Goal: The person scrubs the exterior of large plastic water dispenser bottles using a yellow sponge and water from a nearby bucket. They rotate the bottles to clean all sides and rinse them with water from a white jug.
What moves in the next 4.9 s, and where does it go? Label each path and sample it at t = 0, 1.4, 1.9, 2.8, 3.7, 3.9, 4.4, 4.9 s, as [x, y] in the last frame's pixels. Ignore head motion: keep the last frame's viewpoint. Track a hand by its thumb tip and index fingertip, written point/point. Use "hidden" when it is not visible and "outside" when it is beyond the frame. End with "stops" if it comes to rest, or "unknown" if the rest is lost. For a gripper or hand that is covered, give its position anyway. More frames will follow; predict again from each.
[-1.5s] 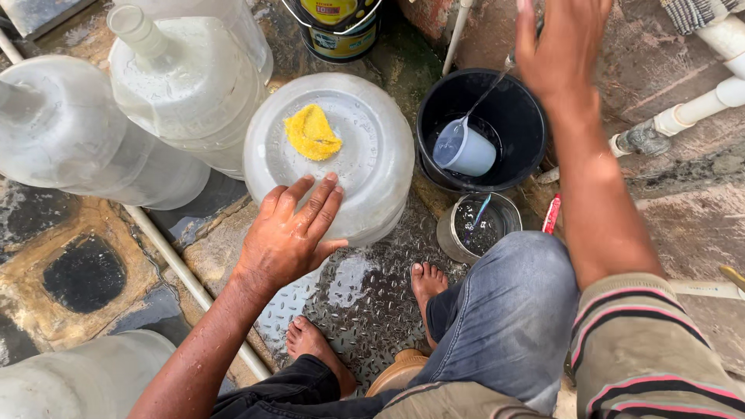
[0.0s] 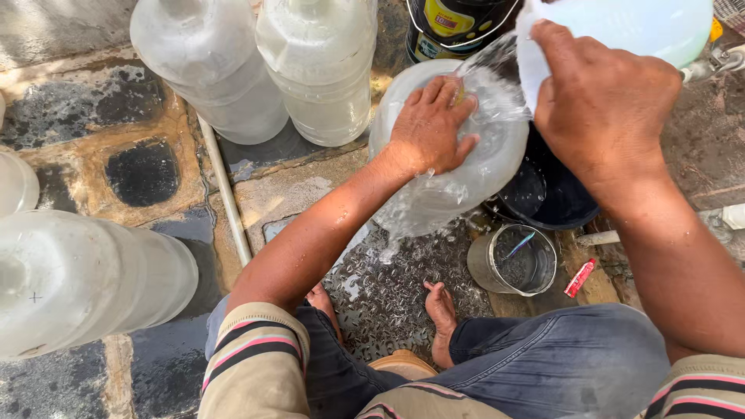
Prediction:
large clear plastic water bottle: [448, 149] [421, 156] [437, 153] [345, 188] [355, 204] [355, 198] [363, 202] [368, 202]
yellow sponge: [459, 93] [453, 113] [474, 102] [397, 148] [330, 181] [339, 174] [311, 211] [428, 163]
white plastic jug: [617, 37] [514, 173] stops
left hand: [471, 137]/[470, 98] [395, 109]/[387, 75] [401, 111]/[394, 79] [258, 185]/[248, 174] [284, 204]/[258, 202] [282, 204]/[256, 204] [315, 246]/[272, 246] [318, 232]/[280, 227]
right hand: [573, 78]/[554, 40] [442, 134]/[448, 110] [458, 141]/[466, 102] [404, 165]/[399, 143] [327, 208]/[341, 178] [342, 206]/[340, 187] [319, 242]/[316, 210] [408, 185]/[416, 164]

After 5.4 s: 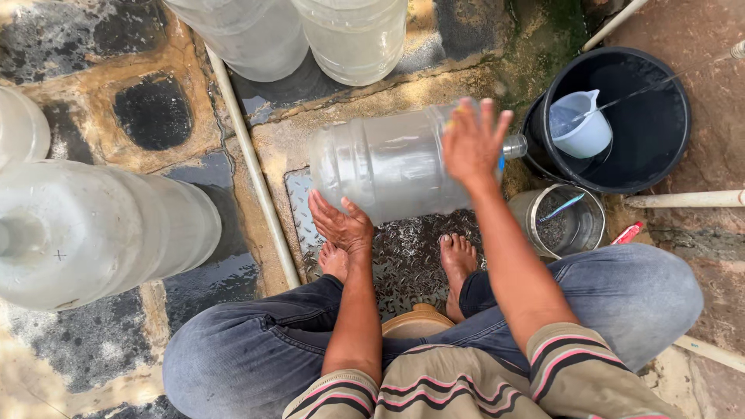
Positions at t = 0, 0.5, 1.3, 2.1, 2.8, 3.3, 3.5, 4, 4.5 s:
large clear plastic water bottle: [407, 163] [408, 159] [415, 138] [419, 158] [424, 154] [424, 124] [411, 122] stops
yellow sponge: [456, 120] [444, 123] [460, 114] [472, 114] [370, 162] [467, 122] [472, 130] [447, 102] [453, 118]
left hand: [345, 198]/[315, 192] [347, 203]/[320, 197] [369, 134]/[341, 116] [410, 216]/[373, 210] [398, 203]/[352, 194] [404, 156]/[386, 128] [396, 139]/[378, 109] stops
right hand: [441, 134]/[447, 111] [437, 149]/[439, 122] [454, 145]/[465, 113] [457, 131]/[468, 106] [374, 183]/[377, 151] [462, 138]/[472, 117] [472, 138]/[476, 129] [449, 106]/[452, 98] [457, 121]/[461, 113]

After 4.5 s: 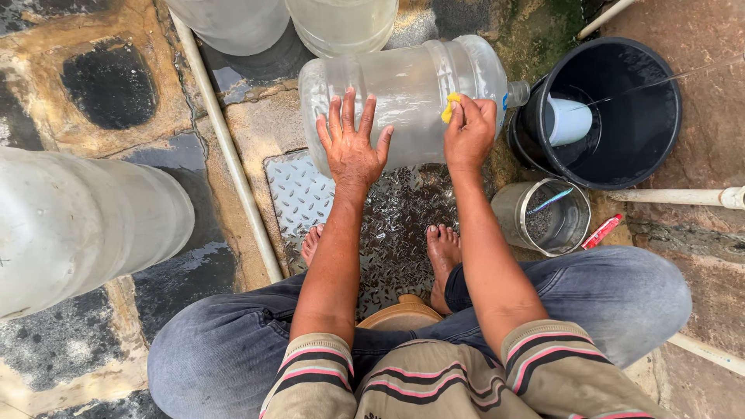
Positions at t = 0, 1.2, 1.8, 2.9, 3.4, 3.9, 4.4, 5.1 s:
large clear plastic water bottle: [404, 105] [406, 101] [402, 106] [419, 168] [398, 155] [408, 162] [388, 141] [373, 146]
yellow sponge: [451, 107] [453, 130] [448, 135] [445, 113] [438, 133] [447, 120] [434, 93] [424, 106]
left hand: [389, 130]/[372, 97] [389, 130]/[372, 98] [388, 132]/[371, 101] [418, 222]/[423, 184] [413, 210]/[410, 188] [427, 215]/[402, 158] [409, 210]/[385, 188] [408, 204]/[367, 185]
right hand: [455, 111]/[459, 102] [453, 124]/[462, 119] [442, 142]/[453, 126] [440, 117]/[451, 104] [432, 144]/[446, 121] [440, 136]/[457, 115] [430, 96]/[430, 84] [433, 105]/[432, 98]

